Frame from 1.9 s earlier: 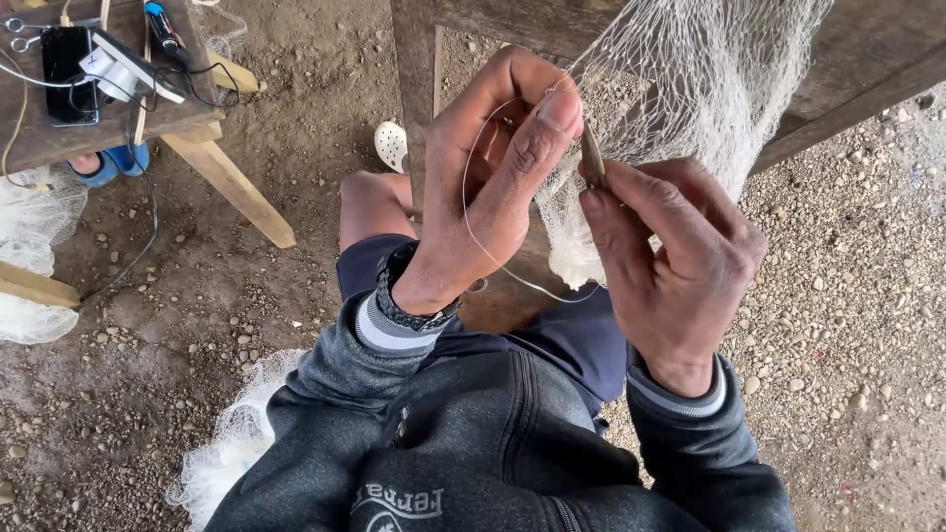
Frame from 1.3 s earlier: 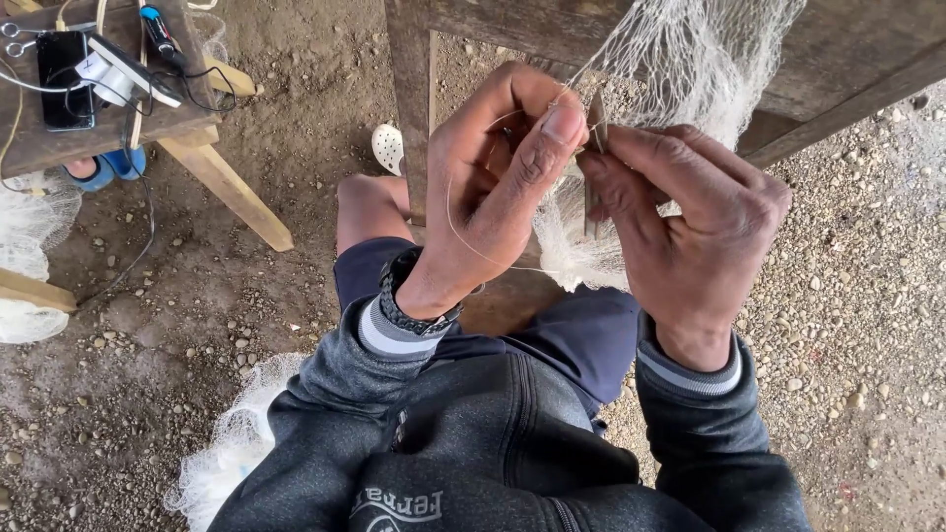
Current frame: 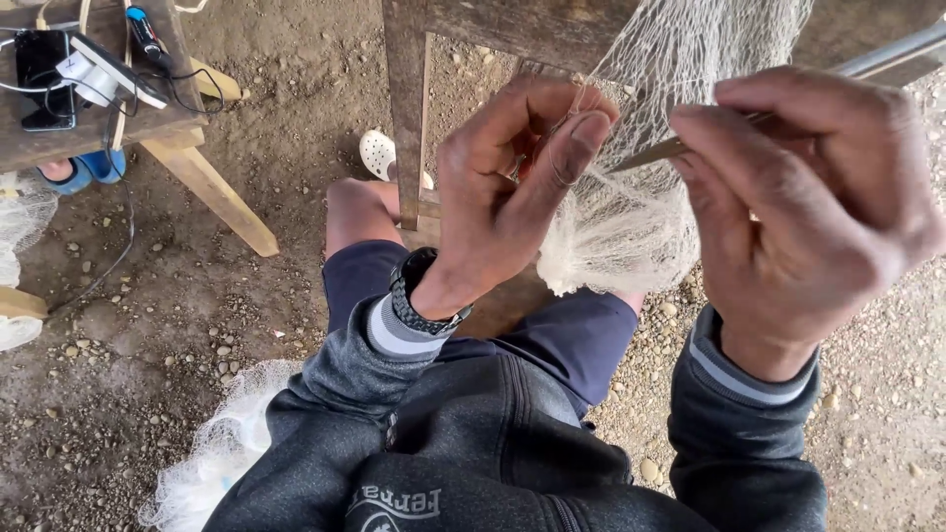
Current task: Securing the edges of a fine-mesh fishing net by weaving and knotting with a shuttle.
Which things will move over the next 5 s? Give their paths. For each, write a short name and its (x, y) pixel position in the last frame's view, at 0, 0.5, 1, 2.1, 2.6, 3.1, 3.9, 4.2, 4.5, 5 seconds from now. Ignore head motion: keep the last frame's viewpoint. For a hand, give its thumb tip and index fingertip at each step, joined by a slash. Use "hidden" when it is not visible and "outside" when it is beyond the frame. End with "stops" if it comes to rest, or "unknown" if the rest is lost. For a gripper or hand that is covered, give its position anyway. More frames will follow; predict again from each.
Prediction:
white fine-mesh fishing net: (658, 126) (664, 124) (646, 148) (656, 149) (660, 151) (652, 152) (658, 157) (662, 153) (663, 162) (646, 136)
wooden netting shuttle: (769, 112) (794, 97) (818, 83) (832, 73) (819, 167) (879, 267) (674, 405) (682, 398) (641, 424) (608, 225)
left hand: (595, 128)/(602, 123) (605, 143)/(607, 138) (589, 158)/(579, 134) (592, 167)/(589, 137) (590, 154)/(597, 139) (587, 152)/(589, 141) (614, 172)/(606, 172) (609, 172)/(604, 169) (600, 209)/(607, 169) (542, 135)/(577, 143)
right hand: (669, 133)/(698, 100) (656, 257)/(652, 188) (811, 107)/(781, 77) (830, 84)/(805, 45) (869, 196)/(813, 187) (874, 263)/(810, 239) (620, 342)/(605, 325) (625, 351)/(687, 359) (578, 403)/(566, 329) (634, 227)/(615, 221)

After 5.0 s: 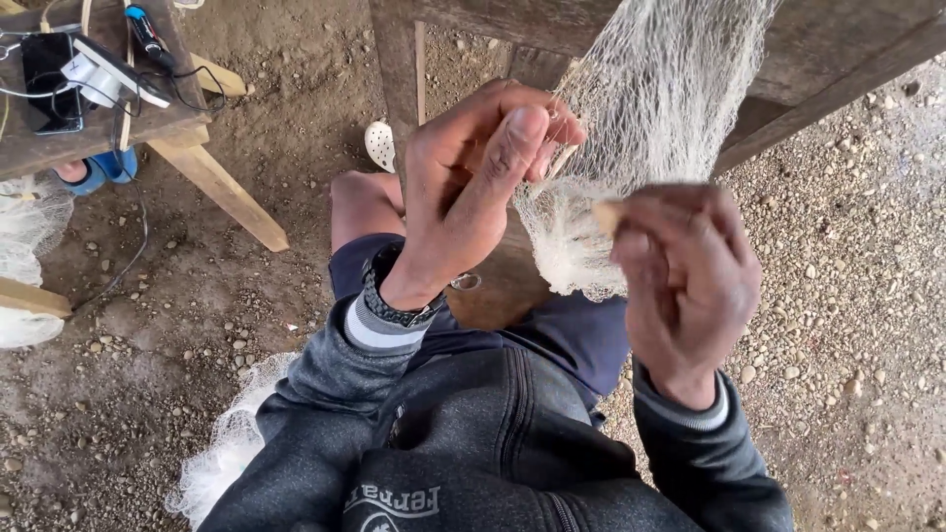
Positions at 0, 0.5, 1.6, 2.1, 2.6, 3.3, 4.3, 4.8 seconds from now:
white fine-mesh fishing net: (643, 126) (638, 107) (655, 59) (637, 151) (647, 151) (646, 146) (645, 102) (641, 102)
wooden netting shuttle: (609, 219) (601, 160) (599, 149) (744, 192) (881, 233) (796, 352) (619, 180) (581, 166)
left hand: (532, 128)/(572, 134) (540, 129)/(570, 141) (529, 111)/(585, 105) (582, 158)/(594, 128) (588, 159)/(579, 156) (575, 156)/(583, 134) (538, 125)/(546, 136) (526, 108)/(539, 117)
right hand: (636, 220)/(616, 214) (628, 165)/(628, 163) (597, 157)/(594, 111) unknown

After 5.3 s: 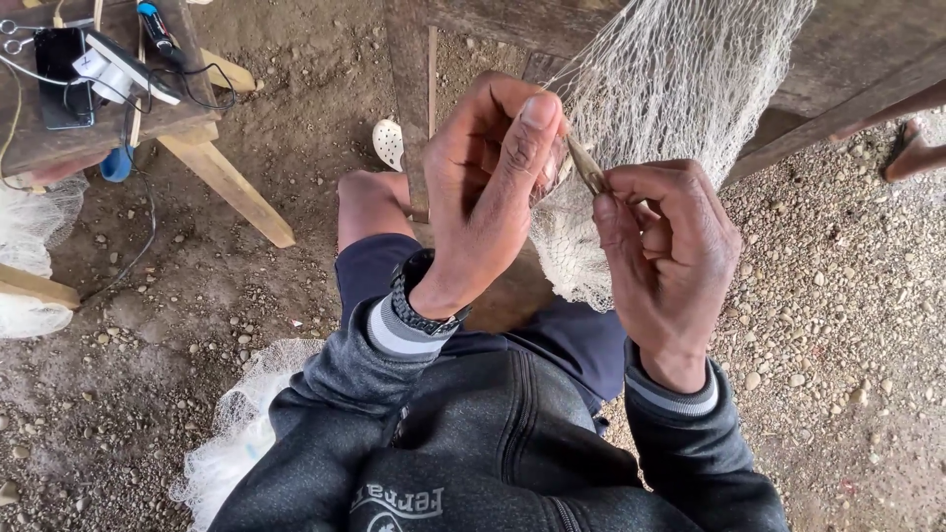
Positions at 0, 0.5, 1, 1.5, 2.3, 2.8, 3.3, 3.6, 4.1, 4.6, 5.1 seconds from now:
white fine-mesh fishing net: (658, 118) (656, 117) (655, 116) (660, 115) (667, 86) (656, 138) (660, 152) (660, 156) (666, 148) (672, 144) (646, 161)
wooden netting shuttle: (590, 170) (589, 167) (591, 161) (592, 162) (584, 148) (793, 223) (845, 321) (835, 191) (795, 323) (620, 424) (560, 252)
left hand: (540, 121)/(555, 132) (546, 111)/(552, 133) (546, 111)/(555, 140) (546, 108)/(558, 139) (554, 122)/(576, 138) (588, 148)/(598, 135) (604, 185)/(593, 158) (610, 167)/(598, 157) (614, 169)/(595, 167) (597, 152)/(590, 145) (593, 146)/(580, 140)
right hand: (604, 190)/(610, 188) (605, 184)/(609, 182) (607, 177)/(604, 177) (610, 183)/(606, 187) (618, 161)/(627, 131) (940, 325)/(911, 248) outside (750, 209)/(711, 190) (687, 265)/(671, 252) (555, 428)/(551, 347) (555, 346)/(558, 324)

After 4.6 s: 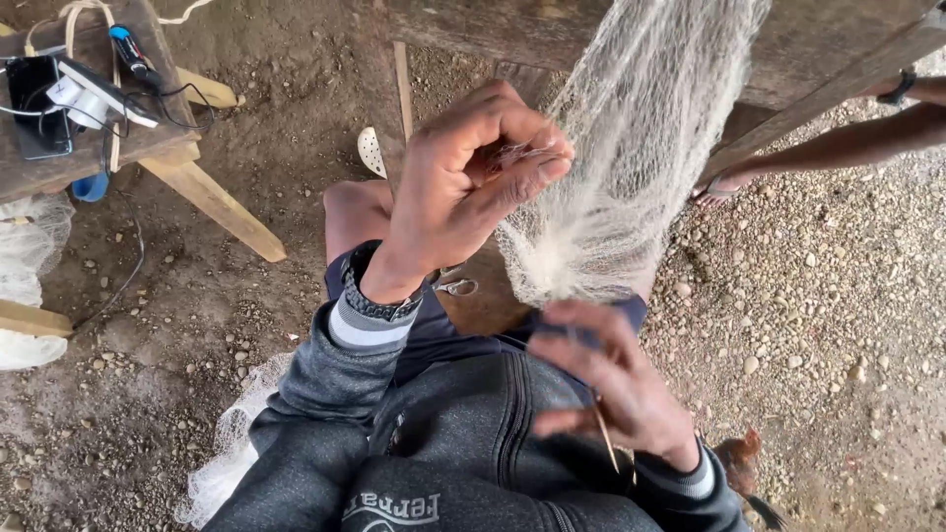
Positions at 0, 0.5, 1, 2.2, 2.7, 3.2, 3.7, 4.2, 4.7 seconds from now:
white fine-mesh fishing net: (636, 148) (611, 167) (614, 170) (622, 137) (642, 131) (635, 129) (607, 145) (639, 165) (646, 127)
wooden netting shuttle: (603, 429) (541, 269) stops
small metal scissors: (448, 282) (448, 282) (436, 286) (528, 343) (553, 354) (560, 349) (669, 336) (620, 322) (604, 198)
left hand: (562, 160)/(556, 152) (557, 154)/(545, 148) (527, 141)/(528, 131) (537, 148)/(543, 140) (529, 133)/(534, 127) (546, 152)/(549, 143) (521, 138)/(535, 139) (563, 178)/(584, 166) (580, 188)/(597, 170)
right hand: (544, 433)/(536, 352) (546, 346)/(547, 324) (450, 296)/(441, 283) (529, 341)/(534, 341) (548, 361)/(557, 331) (575, 363)/(581, 335) (688, 388)/(682, 350) (590, 265)/(641, 217) (606, 201)/(647, 163)

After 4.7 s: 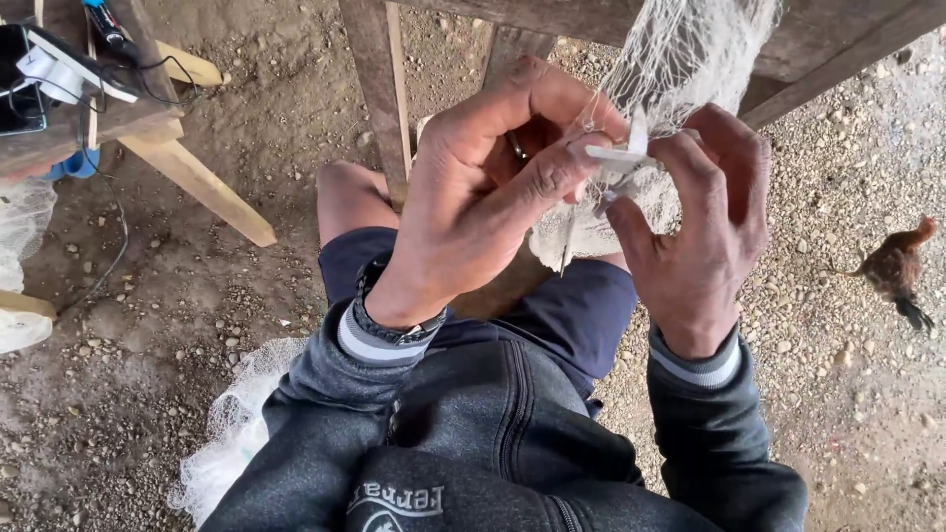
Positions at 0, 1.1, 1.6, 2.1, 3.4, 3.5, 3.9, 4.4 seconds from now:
white fine-mesh fishing net: (673, 89) (674, 87) (676, 79) (667, 105) (661, 135) (689, 137) (655, 137) (688, 179)
wooden netting shuttle: (566, 248) (566, 248) (566, 248) (566, 248) (566, 248) (566, 248) (600, 259) (714, 316)
small metal scissors: (633, 160) (620, 157) (617, 150) (666, 186) (474, 294) stops
left hand: (599, 155)/(616, 137) (577, 140)/(591, 138) (580, 140)/(603, 136) (576, 135)/(581, 130) (567, 89)/(585, 94) (587, 100)/(604, 103) (574, 95)/(591, 95) (639, 131)/(655, 136)
right hand: (615, 178)/(660, 137) (599, 197)/(641, 138) (607, 184)/(642, 135) (616, 187)/(651, 161) (569, 287)/(579, 285) (570, 257)/(600, 248) (584, 250)/(598, 249) (721, 348)/(716, 296)

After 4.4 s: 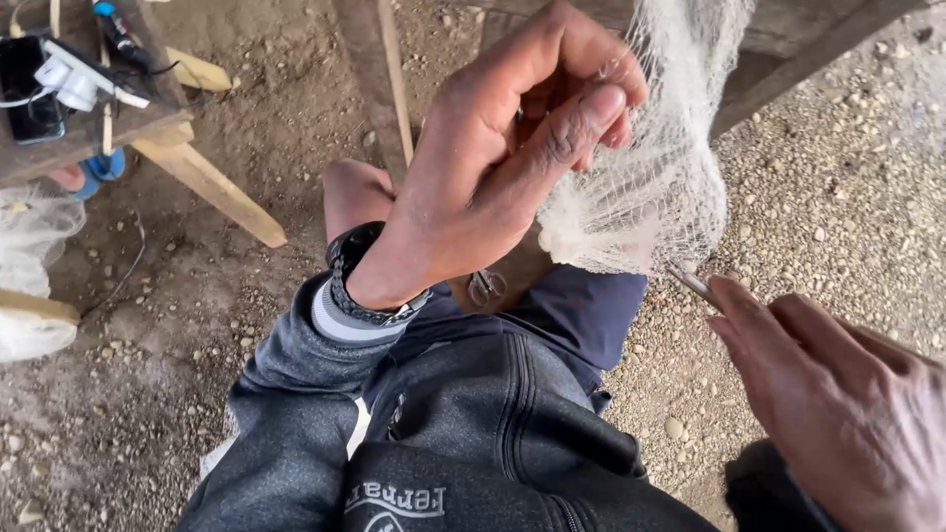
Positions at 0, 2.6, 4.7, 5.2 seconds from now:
white fine-mesh fishing net: (665, 148) (625, 192) (626, 165) (623, 165)
wooden netting shuttle: (698, 287) (843, 10) hidden hidden
left hand: (613, 99)/(633, 107) (585, 153)/(607, 99) (580, 158)/(573, 118) (579, 159)/(568, 115)
right hand: (722, 331)/(716, 278) (905, 74)/(875, 49) unknown

